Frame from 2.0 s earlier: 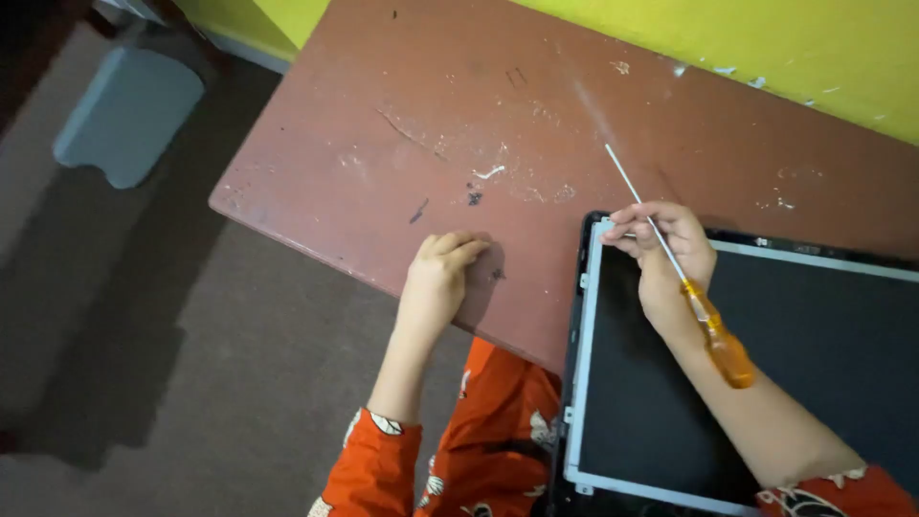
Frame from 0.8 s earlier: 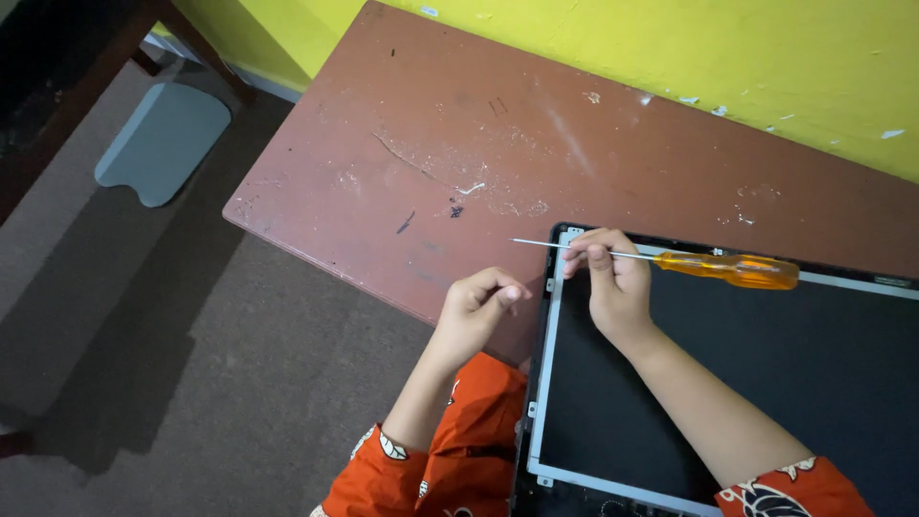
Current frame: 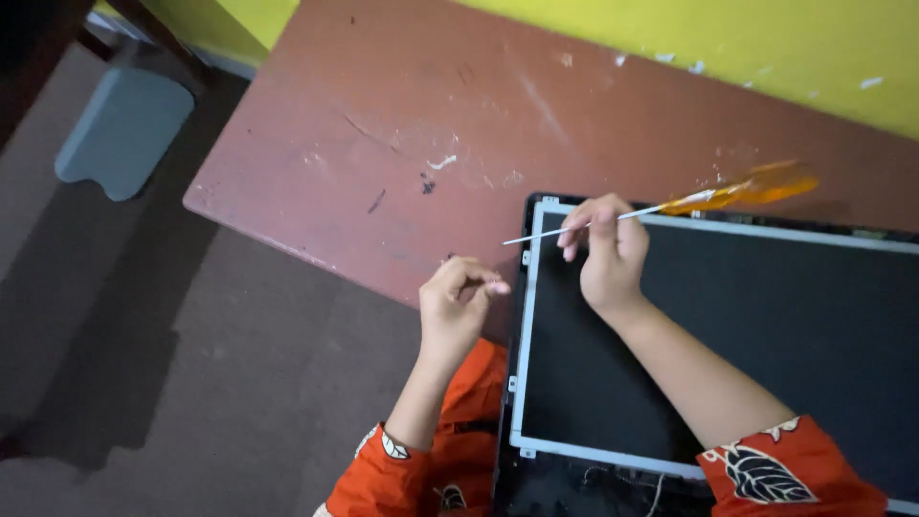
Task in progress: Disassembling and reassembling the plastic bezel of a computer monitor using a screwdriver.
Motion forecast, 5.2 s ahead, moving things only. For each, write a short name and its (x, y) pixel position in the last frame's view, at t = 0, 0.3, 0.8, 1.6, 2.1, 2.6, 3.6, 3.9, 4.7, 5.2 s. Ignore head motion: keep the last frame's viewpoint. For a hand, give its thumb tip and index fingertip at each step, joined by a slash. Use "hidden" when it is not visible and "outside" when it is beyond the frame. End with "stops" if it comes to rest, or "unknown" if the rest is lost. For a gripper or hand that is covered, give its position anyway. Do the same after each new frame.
long screwdriver with orange handle: (668, 207) (658, 238) (643, 265) (640, 282) (644, 285) (622, 216) (597, 226) (606, 221) (648, 206) (612, 213)
tiny dark screw: hidden (505, 277) (507, 283) (506, 281) (508, 279) hidden hidden hidden (524, 259) hidden
left hand: (508, 284)/(497, 281) (515, 284)/(494, 285) (505, 292)/(497, 288) (503, 288)/(502, 281) (500, 286)/(501, 280) (534, 266)/(526, 259) (519, 268)/(525, 254) stops
right hand: (610, 207)/(574, 229) (595, 243)/(564, 268) (569, 268)/(548, 288) (557, 280)/(545, 292) (565, 285)/(547, 292) (554, 227)/(556, 251) (537, 237)/(548, 252) (543, 230)/(552, 246) (585, 217)/(569, 244) (552, 225)/(555, 246)

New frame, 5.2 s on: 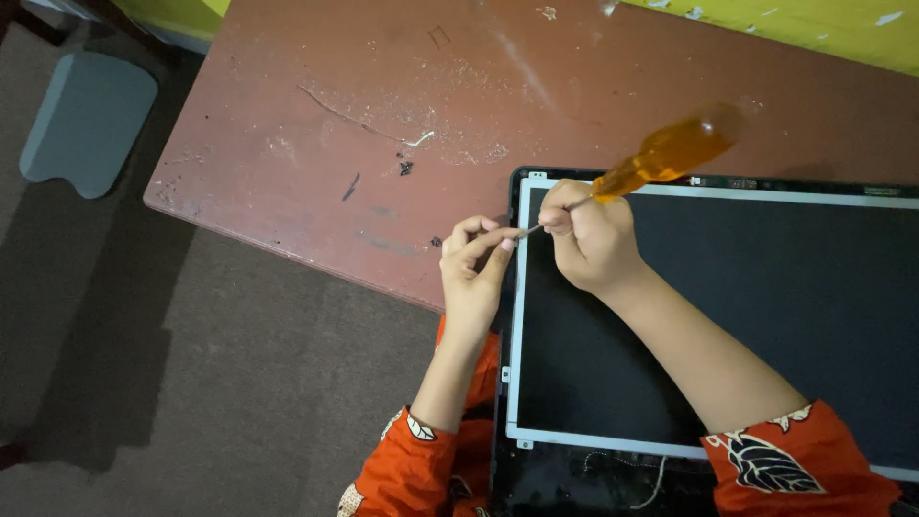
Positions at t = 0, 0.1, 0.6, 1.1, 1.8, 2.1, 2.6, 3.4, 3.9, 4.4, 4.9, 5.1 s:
long screwdriver with orange handle: (609, 187) (602, 187) (563, 180) (560, 208) (532, 213) (572, 213) (478, 184) (515, 200) (555, 222) (592, 192) (706, 146) (716, 121)
left hand: (510, 242)/(517, 232) (505, 245)/(517, 232) (497, 249)/(516, 232) (507, 247)/(511, 234) (511, 240)/(519, 241) (511, 239)/(516, 218) (499, 233)/(510, 242) (499, 235)/(522, 239) (517, 234)/(523, 239) (365, 226)/(374, 211) (439, 254)/(431, 247) (438, 254)/(431, 252)
right hand: (543, 204)/(548, 226) (532, 206)/(545, 225) (518, 204)/(531, 218) (508, 223)/(550, 242) (527, 231)/(528, 238) (518, 231)/(552, 239) (510, 226)/(499, 200) (516, 221)/(505, 218) (515, 239)/(523, 234) (521, 221)/(530, 229) (593, 160)/(591, 187) (620, 141)/(610, 166)

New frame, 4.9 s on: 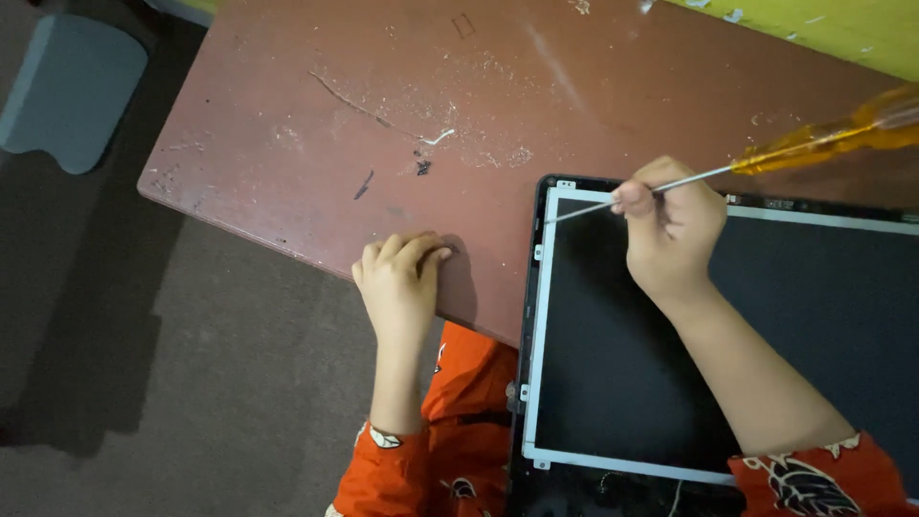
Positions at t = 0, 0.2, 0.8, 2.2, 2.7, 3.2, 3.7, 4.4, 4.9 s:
long screwdriver with orange handle: (747, 165) (754, 136) (740, 162) (645, 212) outside outside outside outside (787, 478)
monitor LCD panel in black casing: (729, 356) (729, 356) (729, 356) (774, 313) (765, 310) stops
tiny dark screw: hidden hidden hidden hidden hidden hidden (542, 429) (543, 412) (553, 370)
left hand: (447, 255)/(439, 248) (445, 255)/(438, 253) (436, 279)/(435, 282) (523, 398)/(520, 414) (503, 367)/(506, 359) (539, 433)/(537, 432) (537, 427)/(531, 423) (537, 414)/(527, 393) (519, 391)/(504, 348)
right hand: (623, 172)/(617, 198) (649, 151)/(635, 174) (648, 133)/(631, 139) (568, 243)/(557, 259) (686, 475)/(656, 439) outside outside (666, 500)/(645, 466) (700, 448)/(658, 418)

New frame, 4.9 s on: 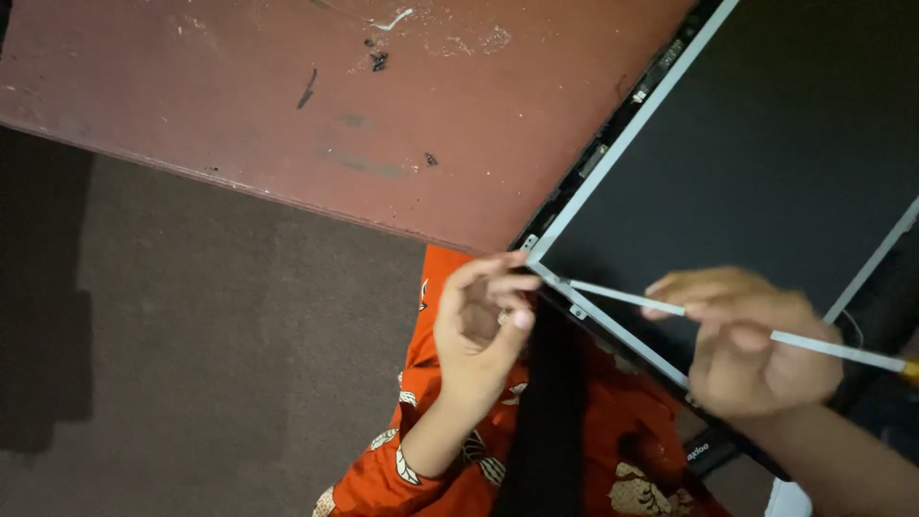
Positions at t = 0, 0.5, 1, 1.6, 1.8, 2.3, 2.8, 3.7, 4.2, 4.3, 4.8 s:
long screwdriver with orange handle: (847, 353) (757, 189) (709, 219) (685, 239) (641, 248) (640, 304) (649, 266) (563, 292) (620, 239) (627, 245) (603, 265)
tiny dark screw: (563, 280) (538, 250) (538, 244) (540, 245) (536, 243) hidden hidden hidden hidden hidden hidden
left hand: (526, 309)/(503, 264) (572, 303)/(493, 230) (575, 304)/(506, 236) (573, 303)/(509, 239) (574, 302)/(510, 238) (564, 299)/(513, 243) (518, 250)/(542, 251) (525, 263)/(552, 246) (529, 247)/(549, 247) (497, 269)/(538, 256) (522, 246)/(527, 258)
right hand: (743, 338)/(688, 315) (651, 227)/(611, 236) (608, 246)/(586, 242) (586, 264)/(572, 252) (556, 250)/(559, 253) (539, 246)/(600, 277) (557, 260)/(536, 255) (556, 251)/(538, 260) (567, 248)/(549, 243) (571, 254)/(548, 267) (551, 265)/(543, 268)

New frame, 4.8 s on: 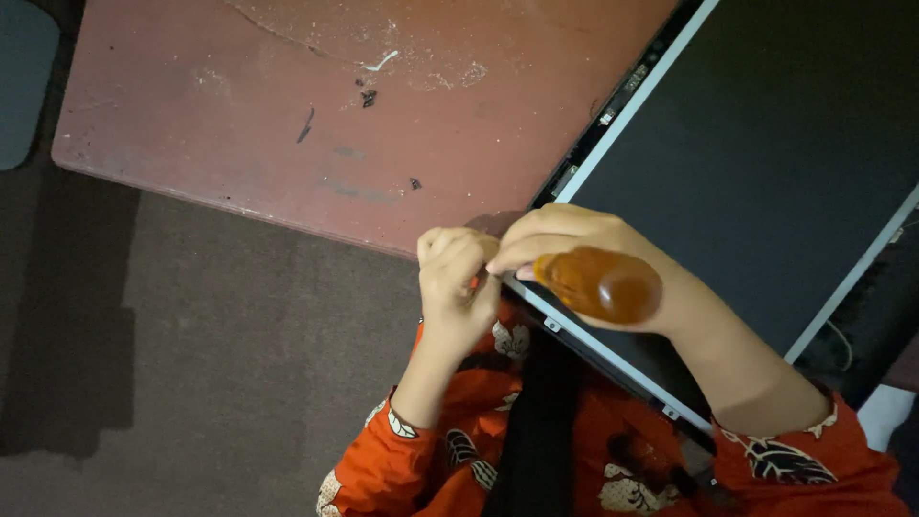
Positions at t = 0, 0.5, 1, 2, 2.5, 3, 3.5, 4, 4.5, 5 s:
long screwdriver with orange handle: (557, 273) (530, 279) (550, 252) hidden hidden hidden hidden outside (769, 250) (795, 270)
monitor LCD panel in black casing: (728, 201) (728, 201) (728, 201) (728, 201) (728, 201) (762, 225) (737, 227) (719, 242) (732, 242) (736, 248)
left hand: (499, 257)/(502, 268) (492, 246)/(501, 266) (503, 241)/(514, 260) (416, 201)/(402, 197) (403, 210)/(395, 208) (514, 220)/(533, 197) (534, 266)/(524, 292) (637, 457)/(621, 464) (570, 331)/(578, 344) (641, 379)/(644, 408)
right hand: (509, 273)/(503, 276) (512, 268)/(499, 267) (586, 247)/(567, 226) unknown

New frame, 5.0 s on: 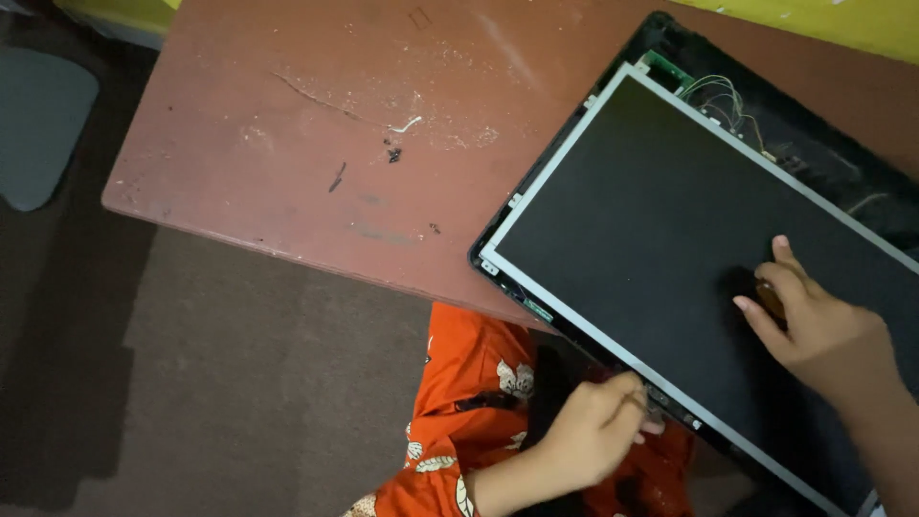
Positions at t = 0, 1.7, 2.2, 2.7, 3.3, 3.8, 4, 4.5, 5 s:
long screwdriver with orange handle: (771, 299) (846, 478) (835, 488) (792, 490) (724, 374) (705, 355) (690, 362) (655, 354) (607, 347)
tiny dark screw: hidden hidden (546, 410) (530, 398) (513, 353) (521, 341) (521, 338) (518, 338) hidden
left hand: (639, 398)/(644, 425) (567, 413)/(550, 401) (515, 409)/(525, 400) (515, 404)/(518, 393) (479, 361)/(505, 347) (422, 351)/(448, 323) (429, 348)/(450, 323) (430, 348)/(452, 325) (468, 333)/(483, 327)
right hand: (746, 310)/(765, 283) outside/(899, 488) outside/(858, 516) outside/(878, 516) (604, 364)/(595, 357) (598, 346)/(592, 343) (582, 343)/(578, 343) (556, 342)/(552, 341) (530, 332)/(541, 347)

